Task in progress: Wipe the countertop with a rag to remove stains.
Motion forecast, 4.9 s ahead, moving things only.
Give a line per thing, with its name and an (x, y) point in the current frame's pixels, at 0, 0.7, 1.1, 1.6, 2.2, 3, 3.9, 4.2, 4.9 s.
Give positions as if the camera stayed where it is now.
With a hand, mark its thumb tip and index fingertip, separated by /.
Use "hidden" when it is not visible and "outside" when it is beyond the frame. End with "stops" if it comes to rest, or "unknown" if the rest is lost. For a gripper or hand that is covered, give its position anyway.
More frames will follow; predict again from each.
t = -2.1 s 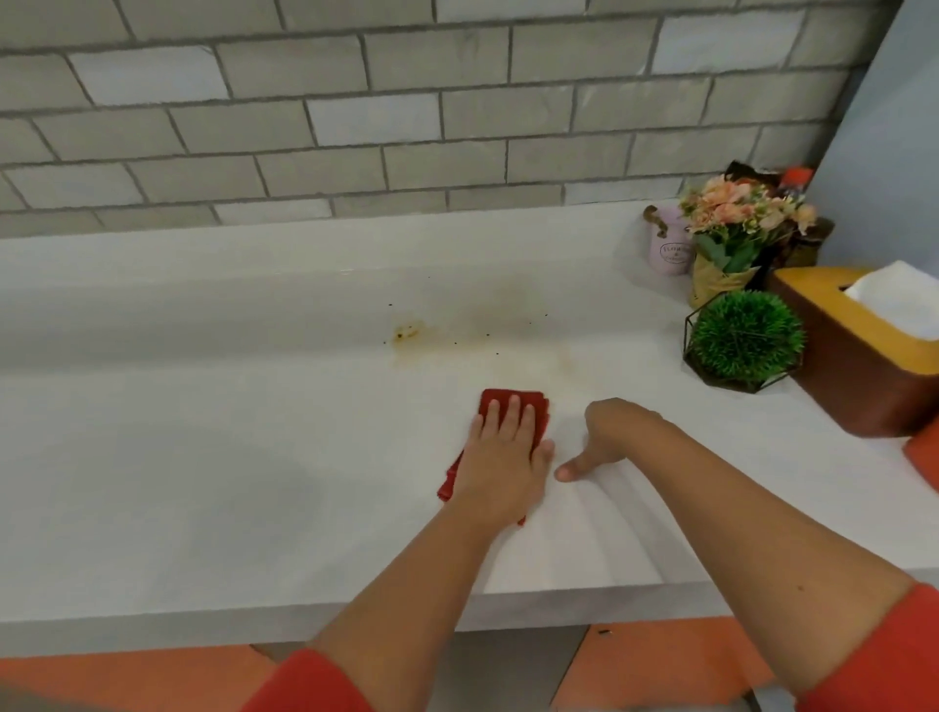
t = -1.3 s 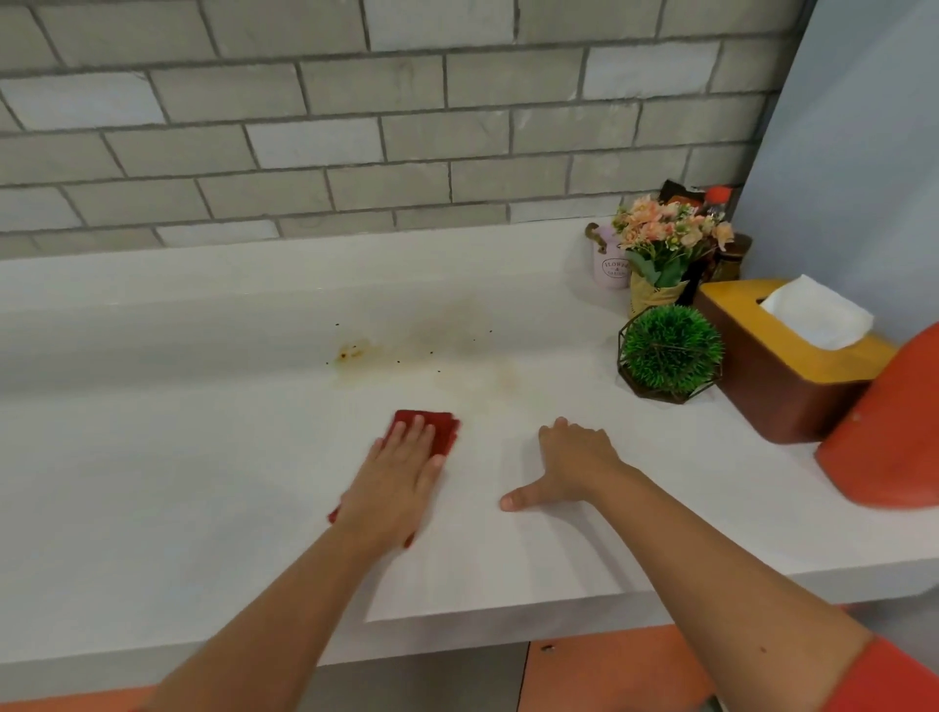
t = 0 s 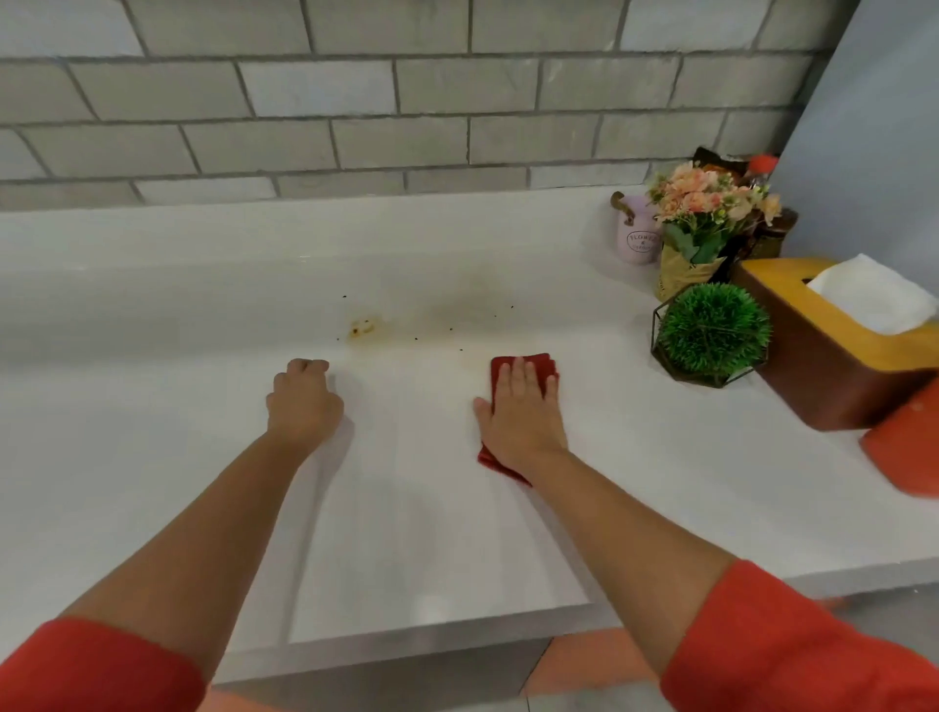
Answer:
red rag: (519, 399) (463, 392) (531, 379) (498, 398) (509, 375) (448, 401) (523, 326) (466, 354) (512, 295)
left hand: (319, 394)/(319, 362) (361, 413)/(302, 370) (348, 385)/(305, 389) (318, 344)/(303, 359) (322, 349)/(298, 381) (326, 344)/(304, 363) (303, 349)/(293, 348) (320, 348)/(293, 337) (317, 349)/(269, 319)
right hand: (483, 394)/(510, 361) (445, 386)/(458, 351) (515, 372)/(537, 344) (485, 385)/(493, 353) (505, 356)/(504, 326) (442, 394)/(427, 369) (516, 310)/(518, 296) (462, 341)/(453, 312) (509, 281)/(512, 272)

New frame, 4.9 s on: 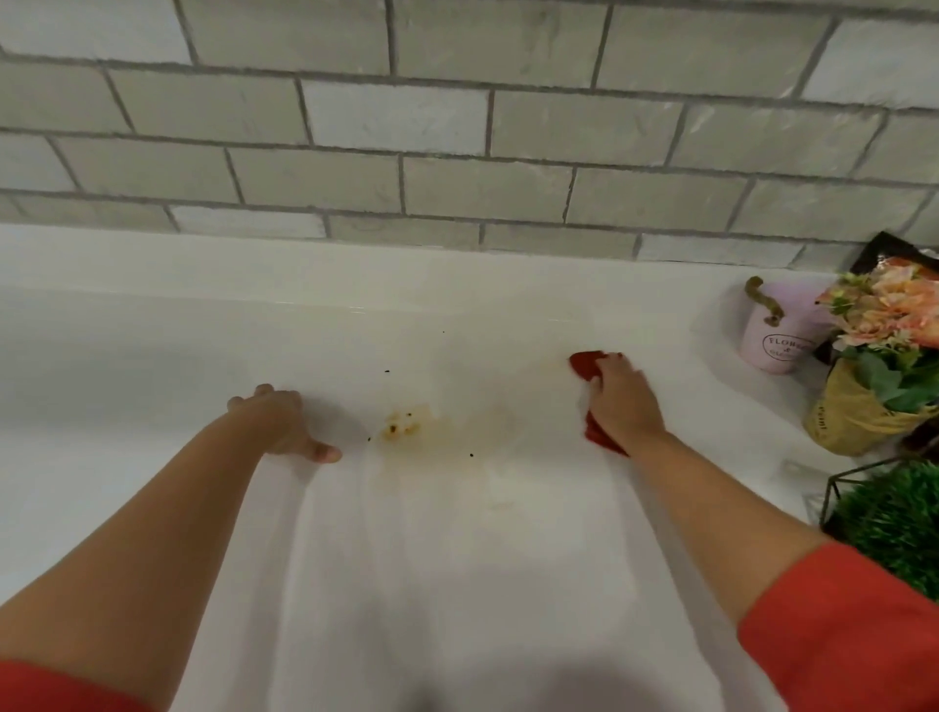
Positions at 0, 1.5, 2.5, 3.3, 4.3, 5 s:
red rag: (600, 396) (414, 370) (418, 427) (423, 538) (366, 623) (515, 591)
left hand: (342, 448)/(291, 395) (344, 452)/(299, 395) (344, 447)/(295, 394) (289, 497)/(263, 449) (284, 500)/(278, 452) (268, 537)/(278, 482)
right hand: (600, 379)/(603, 364) (405, 368)/(380, 353) (404, 412)/(381, 390) (411, 485)/(373, 500) (326, 557)/(297, 547) (473, 581)/(481, 515)

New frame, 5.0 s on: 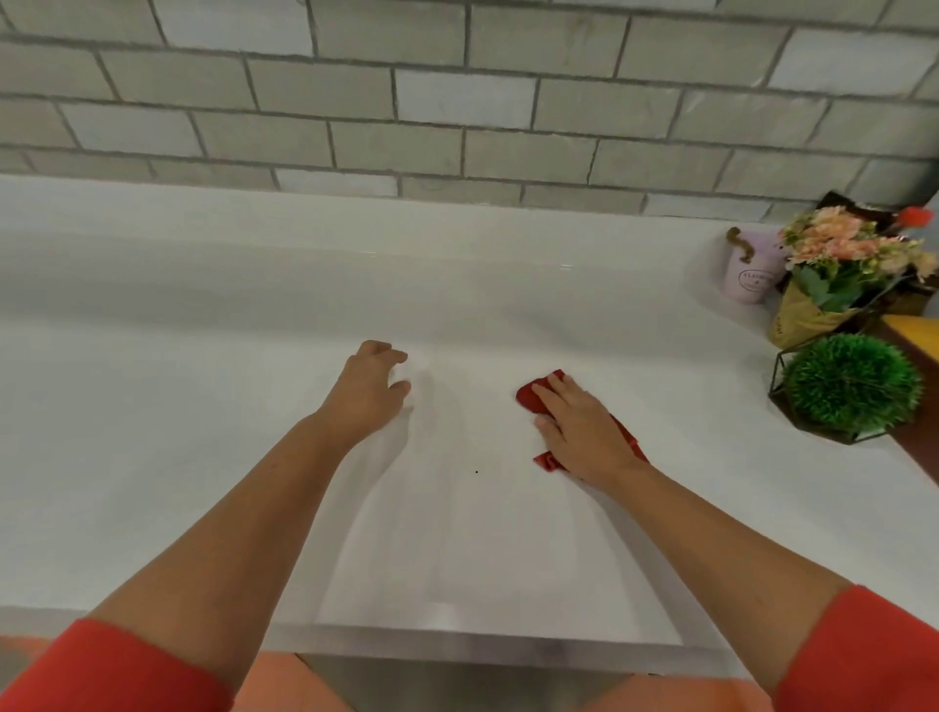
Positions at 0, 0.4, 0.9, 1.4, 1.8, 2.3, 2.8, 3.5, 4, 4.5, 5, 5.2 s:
red rag: (565, 418) (466, 475) (508, 446) (406, 570) (465, 545) (641, 474) (397, 580) (639, 454) (514, 398) (559, 308) (565, 287) (510, 273)
left hand: (405, 377)/(402, 350) (420, 378)/(417, 349) (377, 397)/(373, 365) (365, 397)/(358, 362) (387, 422)/(377, 389) (419, 459)/(408, 426) (444, 384)/(439, 359) (452, 359)/(454, 345) (423, 340)/(424, 326) (366, 308)/(369, 287) (341, 304)/(322, 298) (345, 307)/(320, 289)
right hand: (538, 410)/(538, 375) (458, 439)/(437, 417) (471, 484)/(489, 410) (400, 534)/(371, 493) (430, 638)/(420, 523) (664, 444)/(627, 413) (408, 532)/(368, 518) (649, 445)/(626, 415) (520, 396)/(510, 361) (520, 313)/(560, 288) (527, 295)/(564, 277) (482, 281)/(521, 263)

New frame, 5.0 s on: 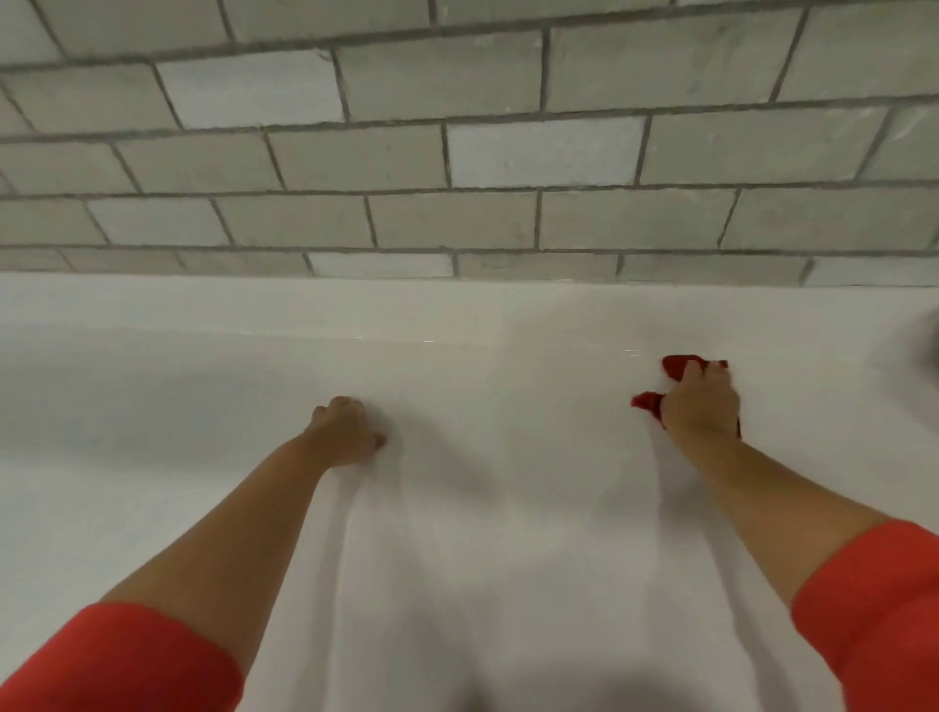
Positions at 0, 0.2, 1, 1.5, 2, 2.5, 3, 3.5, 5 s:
red rag: (687, 388) (604, 365) (375, 382) (646, 350) (438, 343) (676, 337) (671, 337) (554, 363) (423, 336)
left hand: (381, 429)/(360, 416) (387, 432)/(358, 401) (387, 427)/(361, 390) stops
right hand: (630, 399)/(683, 370) (565, 375)/(617, 350) (384, 377)/(359, 370) (661, 343)/(667, 325) (445, 340)/(457, 325) (680, 332)/(675, 314) (669, 326)/(667, 310) (558, 340)/(551, 340) (395, 337)/(383, 337)

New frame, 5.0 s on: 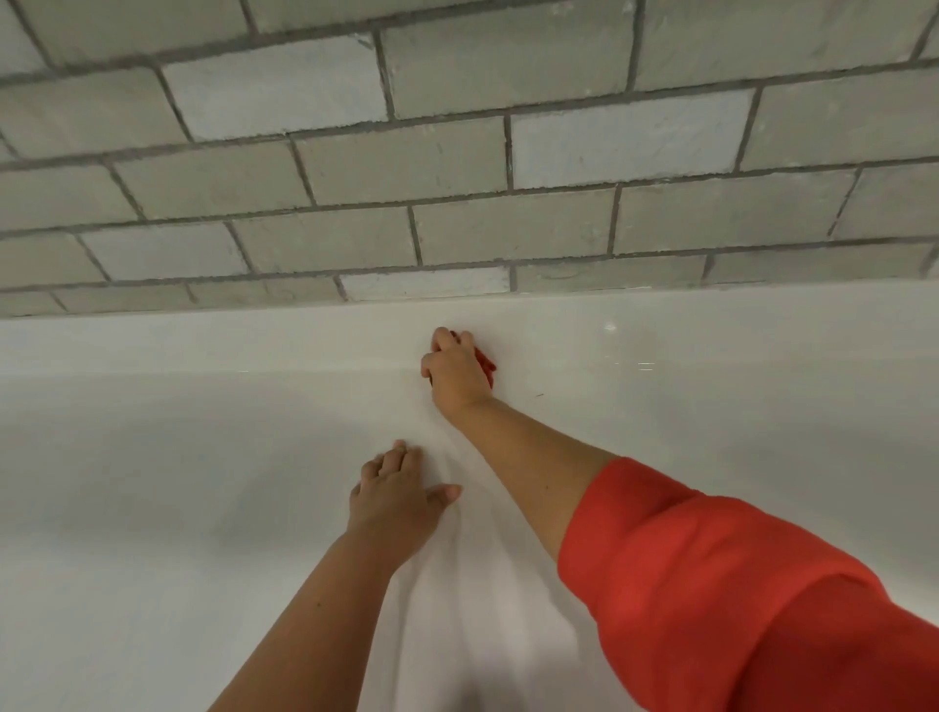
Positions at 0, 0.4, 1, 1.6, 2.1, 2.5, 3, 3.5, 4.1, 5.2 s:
red rag: (475, 361) (598, 345) (625, 374) (537, 639) (867, 417) (731, 534) outside hidden hidden outside
left hand: (455, 475)/(414, 434) (454, 476)/(415, 436) (453, 478)/(414, 438) (402, 480)/(408, 454) (440, 555)/(449, 520) (558, 598)/(559, 556) outside outside outside outside/(622, 676)
right hand: (444, 365)/(429, 365) (624, 338)/(583, 318) (613, 395)/(622, 356) (572, 650)/(496, 620) (872, 418)/(839, 377) (724, 546)/(705, 496) outside unknown

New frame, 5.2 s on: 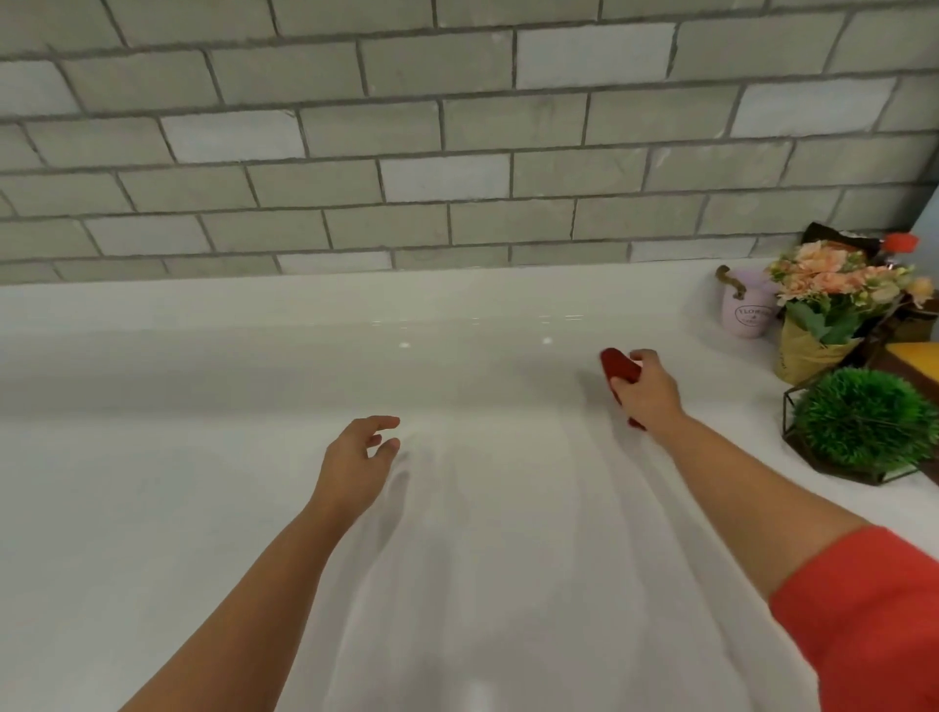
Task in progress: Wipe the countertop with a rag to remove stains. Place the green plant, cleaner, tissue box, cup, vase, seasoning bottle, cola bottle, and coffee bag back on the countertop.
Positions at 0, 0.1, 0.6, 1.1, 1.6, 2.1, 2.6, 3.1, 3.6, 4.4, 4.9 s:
red rag: (622, 376) (637, 382) (464, 465) (239, 666) (316, 602) (338, 612) stops
green plant in geometric wire holder: (863, 424) (863, 424) (863, 424) (863, 424) (863, 424) (863, 424) (863, 424) (875, 423) (868, 421) (562, 394) (305, 401)
left hand: (390, 435)/(397, 418) (399, 436)/(405, 418) (306, 445)/(318, 425) (201, 558)/(225, 527) (218, 576)/(246, 531) (387, 533)/(408, 497) (690, 495)/(698, 463) (795, 438)/(785, 422) (811, 416)/(808, 409) (513, 403)/(519, 405) (235, 428)/(257, 410)
right hand: (616, 381)/(629, 357) (631, 387)/(641, 370) (467, 485)/(463, 446) (240, 709)/(227, 641) (320, 638)/(306, 582) (409, 608)/(415, 555) (785, 530)/(778, 502) (837, 468)/outside (837, 452)/(925, 432) (548, 431)/(608, 384) (279, 446)/(347, 386)

